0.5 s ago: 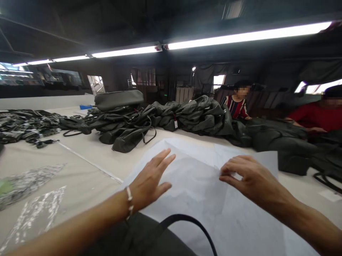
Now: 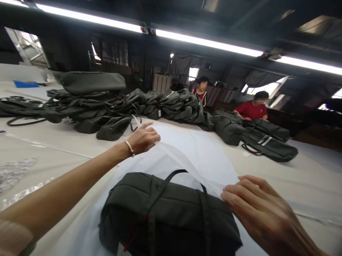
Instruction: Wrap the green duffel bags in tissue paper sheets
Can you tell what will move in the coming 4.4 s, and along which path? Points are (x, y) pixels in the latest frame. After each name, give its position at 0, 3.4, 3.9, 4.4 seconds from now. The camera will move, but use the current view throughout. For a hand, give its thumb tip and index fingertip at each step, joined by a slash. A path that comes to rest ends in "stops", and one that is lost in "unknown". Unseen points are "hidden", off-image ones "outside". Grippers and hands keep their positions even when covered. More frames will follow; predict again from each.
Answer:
white tissue paper sheet: (179, 165) (167, 203) stops
left hand: (155, 141)/(158, 143) outside/(87, 247) outside/(100, 227) (103, 239)/(109, 214)

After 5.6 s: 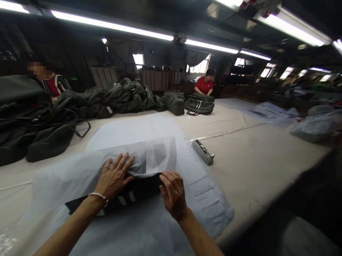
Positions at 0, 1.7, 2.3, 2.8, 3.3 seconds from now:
green duffel bag with white stripes: (122, 198) (129, 191) (123, 195) stops
white tissue paper sheet: (112, 169) (127, 162) (121, 164) (118, 165) (118, 165)
left hand: (133, 173)/(134, 157) (53, 184)/(73, 184) (47, 189)/(68, 192) (47, 198)/(59, 193) (72, 238)/(63, 227)
right hand: (163, 183)/(162, 174) (166, 161)/(164, 161) (160, 165)/(160, 164) (137, 147)/(140, 139) (124, 172)/(117, 160)

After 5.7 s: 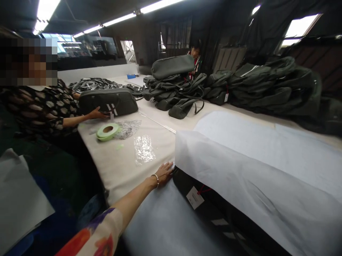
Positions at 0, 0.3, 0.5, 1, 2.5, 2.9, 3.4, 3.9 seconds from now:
white tissue paper sheet: (246, 183) (246, 183) (246, 183) (246, 183) (237, 191) (236, 189) (237, 184) (268, 208)
left hand: (172, 176)/(177, 168) (172, 173)/(175, 166) (170, 170)/(172, 165) (171, 150)/(170, 138) (223, 184)/(236, 179) (271, 241)/(306, 231) (273, 238)/(318, 247) (283, 244)/(309, 232)

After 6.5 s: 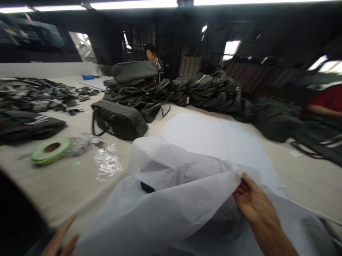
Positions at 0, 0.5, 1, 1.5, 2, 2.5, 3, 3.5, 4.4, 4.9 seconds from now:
white tissue paper sheet: (176, 196) (193, 178) (163, 181) (172, 184) (178, 186) (184, 179) (183, 179) (179, 177) (181, 177) (206, 192)
right hand: (232, 173)/(234, 172) (234, 168)/(232, 168) (229, 170)/(231, 173) (229, 169)/(233, 174) (241, 175)/(234, 174) (241, 171)/(237, 173) (238, 171)/(235, 168) (232, 171)/(231, 168) (273, 201)/(278, 184) (299, 202)/(288, 202)

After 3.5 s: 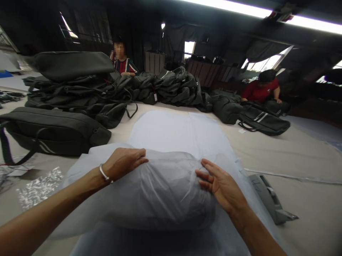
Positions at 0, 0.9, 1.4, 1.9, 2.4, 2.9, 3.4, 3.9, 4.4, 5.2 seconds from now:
white tissue paper sheet: (152, 188) (155, 188) (183, 197) (183, 194) (185, 193) (180, 188) (183, 195) (169, 193) (186, 184) (166, 185)
left hand: (148, 160)/(142, 161) (207, 188)/(208, 171) (211, 188)/(206, 170) (208, 184)/(206, 169) (207, 183)/(206, 168) (201, 181)/(205, 167) (206, 183)/(207, 168) (202, 183)/(210, 171) (192, 177)/(198, 163) (199, 180)/(204, 168)
right hand: (205, 165)/(205, 161) (242, 187)/(243, 168) (259, 177)/(252, 178) (247, 167)/(236, 170) (256, 204)/(248, 204) (310, 206)/(307, 204) (220, 212)/(214, 212) (212, 214)/(219, 219) (226, 206)/(218, 184) (205, 155)/(199, 154)

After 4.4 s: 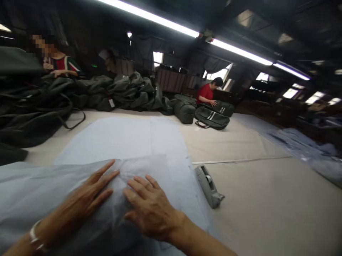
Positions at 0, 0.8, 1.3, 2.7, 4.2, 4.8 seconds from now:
white tissue paper sheet: (80, 203) (57, 211) (113, 195) (78, 217) (55, 207) outside
left hand: (111, 190)/(120, 171) (118, 192)/(126, 176) (116, 186)/(123, 170) (118, 192)/(126, 173) (123, 194)/(125, 178) outside
right hand: (125, 217)/(124, 192) (134, 161)/(132, 161) (227, 192)/(225, 195) (184, 170)/(187, 172) (140, 157)/(136, 151) (26, 185)/(51, 173)

